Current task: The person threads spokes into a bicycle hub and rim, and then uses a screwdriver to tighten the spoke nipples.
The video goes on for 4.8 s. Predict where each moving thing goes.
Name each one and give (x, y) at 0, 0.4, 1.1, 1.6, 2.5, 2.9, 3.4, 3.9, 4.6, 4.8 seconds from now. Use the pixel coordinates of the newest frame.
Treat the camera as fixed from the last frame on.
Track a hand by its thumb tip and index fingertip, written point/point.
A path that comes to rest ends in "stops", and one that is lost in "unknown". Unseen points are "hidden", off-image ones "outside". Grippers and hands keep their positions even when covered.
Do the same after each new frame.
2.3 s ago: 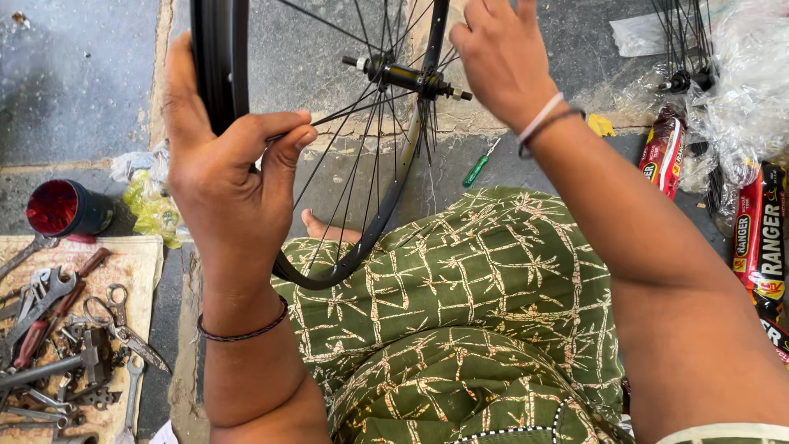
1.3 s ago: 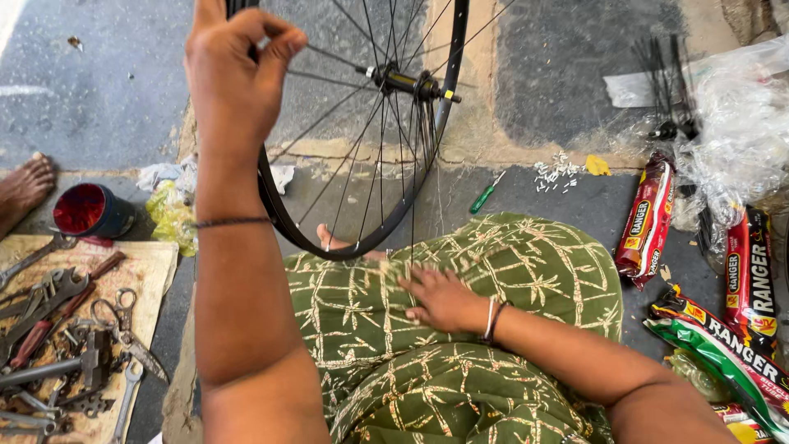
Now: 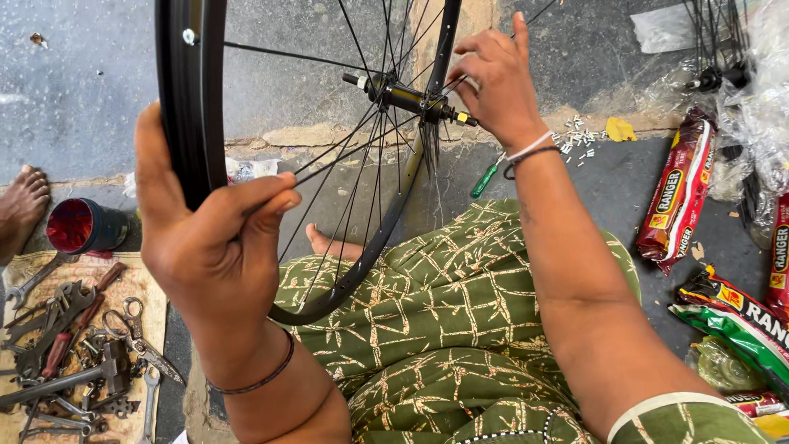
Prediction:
black spoked bicycle wheel: (397, 95) (408, 94) (401, 99) (409, 104) (398, 101) (409, 105) (402, 113) (418, 123) stops
left hand: (304, 186)/(277, 176) (302, 197)/(278, 186) (306, 193)/(280, 180) (310, 190)/(283, 176) (272, 189)/(273, 167) (273, 179)/(285, 169) (278, 194)/(259, 150) (308, 221)/(243, 152) (334, 238)/(274, 164) (326, 234)/(264, 165)
right hand: (457, 83)/(455, 78) (466, 107)/(457, 87) (455, 102)/(449, 94) (470, 100)/(459, 30) (424, 107)/(409, 116) (441, 103)/(423, 117) (451, 116)/(423, 115) (448, 117)/(442, 141) (438, 123)/(422, 143) (452, 112)/(432, 127)

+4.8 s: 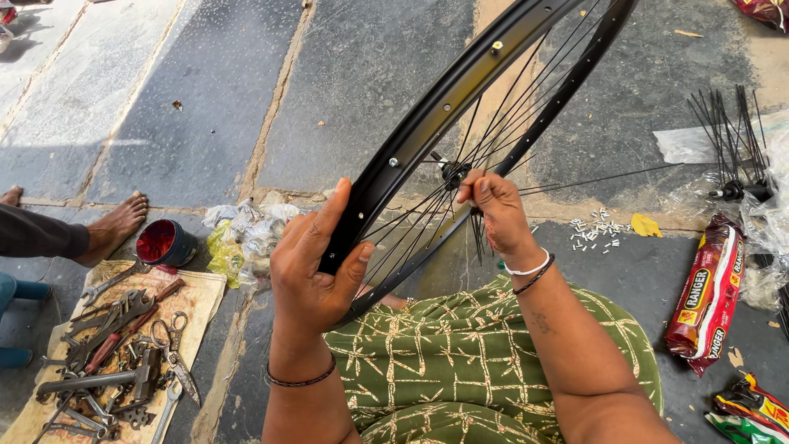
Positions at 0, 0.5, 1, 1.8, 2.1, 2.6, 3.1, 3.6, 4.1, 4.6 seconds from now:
black spoked bicycle wheel: (456, 175) (460, 178) (459, 179) (461, 192) (461, 193) (457, 186) (457, 183) stops
left hand: (373, 245)/(341, 185) (351, 252)/(319, 196) (344, 258)/(311, 202) (315, 267)/(282, 214) (317, 264)/(284, 213) (327, 260)/(294, 207) (332, 262)/(302, 211) (340, 254)/(311, 203) (355, 252)/(322, 200) (353, 253)/(323, 201)
right hand: (484, 178)/(466, 189) (487, 167)/(468, 183) (491, 165)/(470, 180) (502, 155)/(479, 172) (503, 157)/(479, 173) (475, 181)/(453, 195) (481, 180)/(455, 191) (467, 190)/(446, 203) (459, 198)/(443, 204) (458, 199)/(441, 207)

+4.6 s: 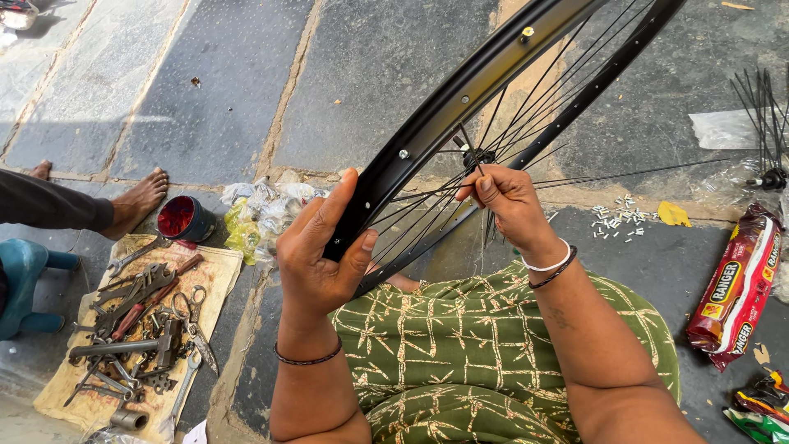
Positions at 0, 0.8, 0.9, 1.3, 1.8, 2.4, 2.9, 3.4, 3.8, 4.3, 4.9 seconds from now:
black spoked bicycle wheel: (478, 160) (490, 166) (488, 165) (487, 164) (500, 176) (503, 141) (505, 138) (478, 149) (456, 151) (444, 152) (440, 156)
left hand: (373, 230)/(344, 174) (367, 240)/(339, 184) (366, 242)/(338, 186) (363, 245)/(335, 191) (347, 255)/(315, 202) (383, 273)/(351, 241) (375, 263)/(374, 221) (410, 190)/(435, 165) (397, 217)/(421, 183) (397, 222)/(415, 184) (391, 232)/(412, 190)
right hand: (481, 179)/(463, 187) (524, 152)/(497, 168) (523, 154)/(498, 166) (523, 155)/(497, 167) (556, 135)/(529, 147) (546, 144)/(519, 157) (519, 153)/(499, 168) (486, 176)/(472, 173) (470, 179)/(461, 181) (464, 182)/(455, 185) (457, 186)/(455, 188)

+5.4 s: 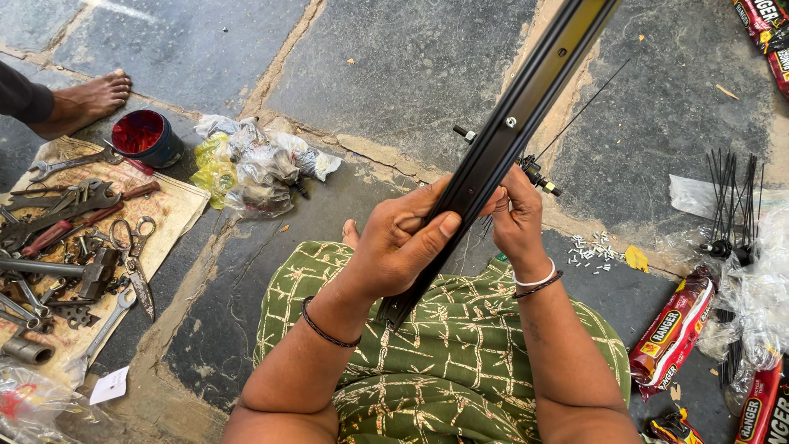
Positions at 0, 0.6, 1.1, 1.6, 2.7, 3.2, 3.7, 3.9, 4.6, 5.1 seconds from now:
black spoked bicycle wheel: (496, 153) (520, 122) (486, 137) (515, 124) (486, 146) (485, 141) (491, 147) (494, 149) (509, 142) (505, 142)
left hand: (452, 222)/(472, 177) (365, 244)/(369, 213) (288, 267)/(328, 284) (379, 247)/(392, 213) (482, 214)/(496, 173) (486, 215)/(503, 175) (490, 219)/(495, 217) (479, 223)/(480, 220) (473, 224)/(482, 210) (469, 225)/(475, 214)
right hand: (491, 186)/(480, 173) (634, 207)/(635, 208) (587, 242)/(579, 231) (609, 213)/(610, 206) (473, 196)/(443, 174) (491, 198)/(446, 174) (464, 219)/(452, 204) (446, 217)/(444, 204) (453, 230)/(448, 202) (449, 225)/(452, 209)

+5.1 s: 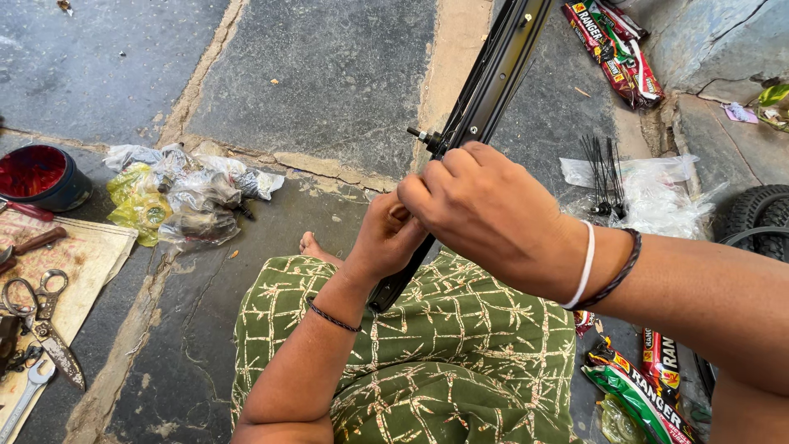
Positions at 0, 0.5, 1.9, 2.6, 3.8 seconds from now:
black spoked bicycle wheel: (464, 133) (447, 133) (443, 141) (437, 144) (435, 146)
left hand: (431, 213)/(433, 205) (421, 181)/(429, 184) (408, 197)/(415, 183) (406, 192)/(415, 174) (415, 190)/(413, 175)
right hand: (434, 202)/(436, 187) (461, 186)/(449, 166) (412, 192)/(410, 182) (416, 185)/(412, 176) (410, 187)/(424, 177)

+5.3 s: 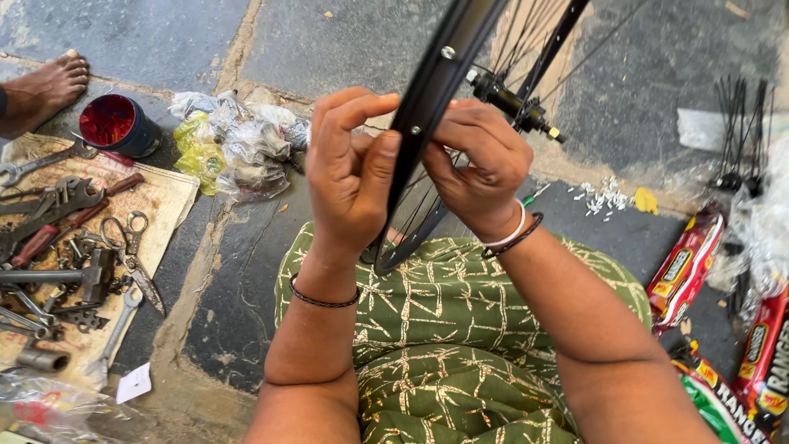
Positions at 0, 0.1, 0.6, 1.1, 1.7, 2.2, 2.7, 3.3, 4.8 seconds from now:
black spoked bicycle wheel: (491, 91) (483, 95) (444, 104) (433, 108) (448, 98) (457, 108) (491, 87) (533, 93) (470, 138)
small silver spoke nipple: (415, 130) (418, 130) (427, 124) (400, 159) (431, 129) (432, 125) (416, 194) (520, 147) hidden
left hand: (390, 131)/(390, 103) (399, 134)/(389, 99) (409, 131)/(392, 82) (379, 213)/(390, 181) (400, 193)/(428, 170) (411, 195)/(433, 169) (426, 230)/(430, 202) (473, 212)/(484, 190) (489, 199)/(497, 165)
right hand: (419, 132)/(433, 127) (420, 131)/(435, 129) (429, 129)/(415, 107) (439, 105)/(437, 101) (462, 68)/(469, 65) (641, 125)/(642, 119) (554, 184)/(551, 179) (595, 167)/(600, 160) (452, 210)/(435, 179)

